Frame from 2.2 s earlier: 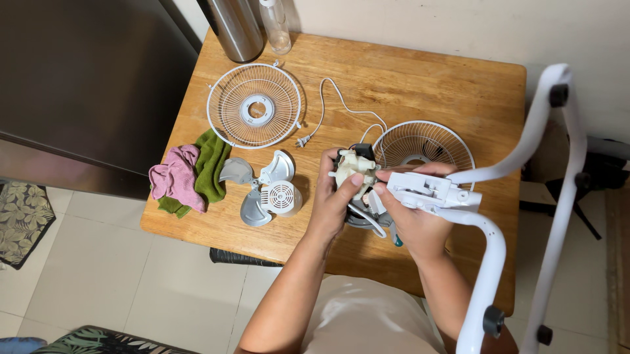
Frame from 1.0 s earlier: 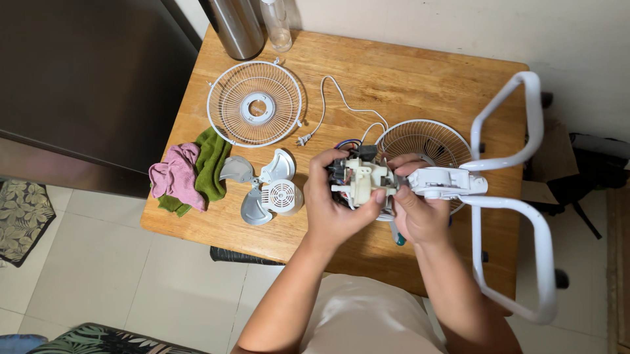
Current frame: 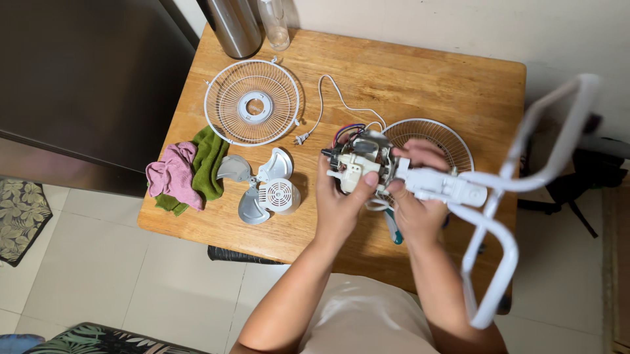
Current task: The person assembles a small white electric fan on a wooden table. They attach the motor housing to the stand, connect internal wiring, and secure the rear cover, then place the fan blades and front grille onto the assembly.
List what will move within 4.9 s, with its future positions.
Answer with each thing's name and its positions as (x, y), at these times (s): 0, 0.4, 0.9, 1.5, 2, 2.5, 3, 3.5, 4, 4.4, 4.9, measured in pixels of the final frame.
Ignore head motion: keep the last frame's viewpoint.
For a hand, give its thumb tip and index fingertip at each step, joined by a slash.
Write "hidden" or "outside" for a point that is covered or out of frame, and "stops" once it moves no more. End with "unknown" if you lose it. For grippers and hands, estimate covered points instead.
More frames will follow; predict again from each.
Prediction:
fan motor on white tubular stand: (366, 169) (375, 156) (372, 165) (358, 172) (351, 183) (355, 188) (358, 197) stops
left hand: (375, 173)/(351, 140) (387, 183)/(363, 117) (372, 191)/(381, 136) (364, 194)/(361, 149) (357, 192)/(352, 165) (360, 195)/(355, 174) (352, 179)/(351, 170) (338, 216)/(338, 215) (354, 215)/(347, 214) (355, 214)/(349, 213) (356, 212)/(353, 210)
right hand: (387, 184)/(411, 151) (362, 192)/(353, 172) (372, 202)/(369, 191) (344, 227)/(362, 194) (340, 228)/(355, 225) (360, 199)/(376, 168) (364, 197)/(366, 174) (358, 194)/(366, 179) (354, 195)/(364, 180) (357, 195)/(366, 180) (367, 195)/(367, 178)

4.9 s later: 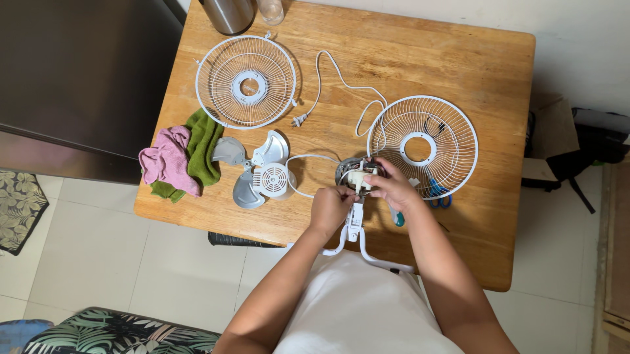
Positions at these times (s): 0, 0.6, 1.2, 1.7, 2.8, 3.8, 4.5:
left hand: (357, 197)/(354, 195) (361, 196)/(358, 195) (365, 194)/(365, 186) (366, 196)/(376, 155) (361, 196)/(367, 151) (357, 181)/(370, 160) (354, 181)/(365, 163)
right hand: (367, 179)/(368, 161) (374, 178)/(370, 162) (380, 178)/(372, 160) (377, 179)/(370, 158) (376, 178)/(371, 161) (376, 178)/(368, 162) (381, 178)/(373, 187)

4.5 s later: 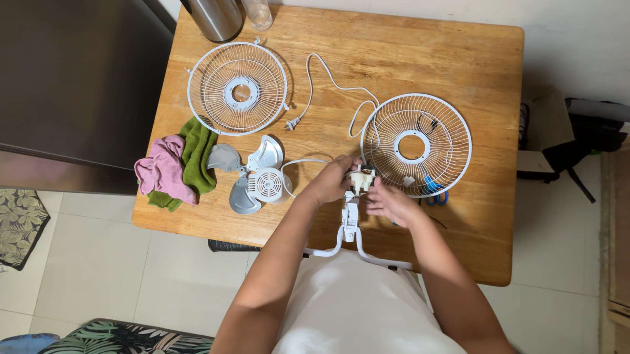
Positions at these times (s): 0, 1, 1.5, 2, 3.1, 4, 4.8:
right hand: (377, 178)/(370, 187) (361, 197)/(364, 191) (361, 193)/(363, 187) (353, 194)/(354, 188) (356, 195)/(357, 191) stops

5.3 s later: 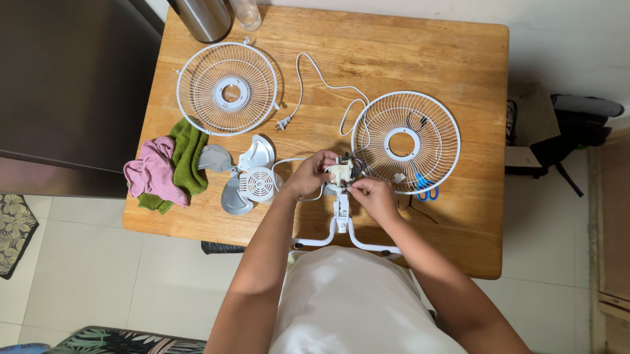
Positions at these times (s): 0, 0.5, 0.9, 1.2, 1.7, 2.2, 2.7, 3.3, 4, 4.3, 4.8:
fan motor on white tubular stand: (343, 174) (343, 174) (343, 177) (342, 179) (344, 178) (341, 179) (355, 166) (365, 168) (362, 162) (354, 160) (352, 145)
left hand: (333, 177)/(338, 158) (334, 175)/(338, 159) (343, 173)/(346, 159) (338, 175)/(341, 161) (345, 185)/(348, 161) (341, 188)/(346, 163) (360, 179)/(367, 146) (364, 195)/(373, 164) (352, 186)/(348, 146) (315, 184)/(321, 146) (293, 173)/(289, 159)
right hand: (350, 190)/(354, 188) (349, 190)/(351, 188) (351, 192)/(353, 189) (351, 194)/(353, 192) (350, 195)/(354, 191) (349, 195)/(337, 199) (363, 189)/(352, 173) (365, 192)/(362, 168) (359, 184)/(364, 155) (345, 179)/(347, 165) (340, 165)/(350, 151)

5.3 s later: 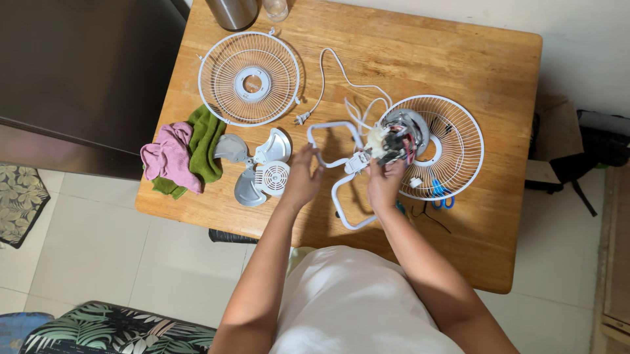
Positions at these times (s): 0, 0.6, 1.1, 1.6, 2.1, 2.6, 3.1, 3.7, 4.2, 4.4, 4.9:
fan motor on white tubular stand: (392, 141) (345, 155) stops
white vented motor cover: (274, 177) (274, 177) (274, 177) (273, 176) (294, 178) (298, 187) (303, 196) (309, 198) (303, 197) (309, 199) (299, 199)
left hand: (321, 168)/(316, 149) (324, 172)/(324, 151) (317, 175)/(307, 153) (295, 183)/(254, 165) (299, 186)/(278, 168) (281, 179)/(293, 177) (291, 187)/(302, 188) (294, 192)/(302, 193) (297, 212)/(291, 199) (315, 220)/(289, 200) (308, 218)/(275, 187)
right hand: (372, 156)/(385, 147) (338, 164)/(371, 148) (339, 174)/(370, 148) (337, 190)/(350, 188) (307, 208)/(325, 165) (307, 207)/(296, 176) (303, 217)/(305, 187) (308, 218)/(314, 197) (311, 206)/(326, 188) (324, 196)/(329, 181) (348, 182)/(385, 147)

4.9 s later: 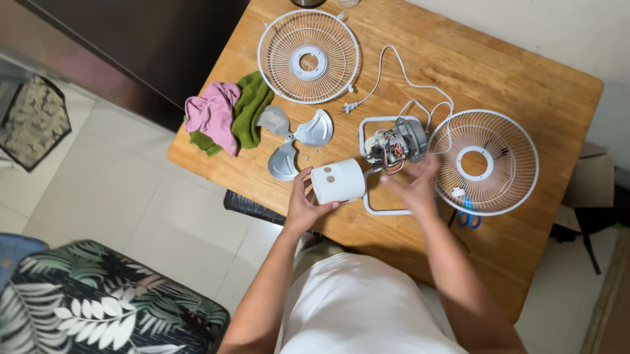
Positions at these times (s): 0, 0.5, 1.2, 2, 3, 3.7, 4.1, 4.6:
white vented motor cover: (338, 182) (331, 169) (336, 158) (351, 162) (346, 166) (350, 162) (358, 160) (365, 160)
left hand: (338, 205)/(311, 168) (327, 197)/(309, 154) (331, 186)/(314, 144) (350, 190)/(325, 149) (350, 192)/(325, 155) (353, 188)/(329, 153) (361, 186)/(338, 148) (363, 186)/(340, 147)
right hand: (383, 179)/(428, 152) (410, 172)/(439, 122) (372, 168)/(380, 155) (409, 180)/(431, 153) (407, 172)/(430, 136) (408, 171)/(431, 137) (408, 173)/(433, 136) (396, 169)/(431, 137)

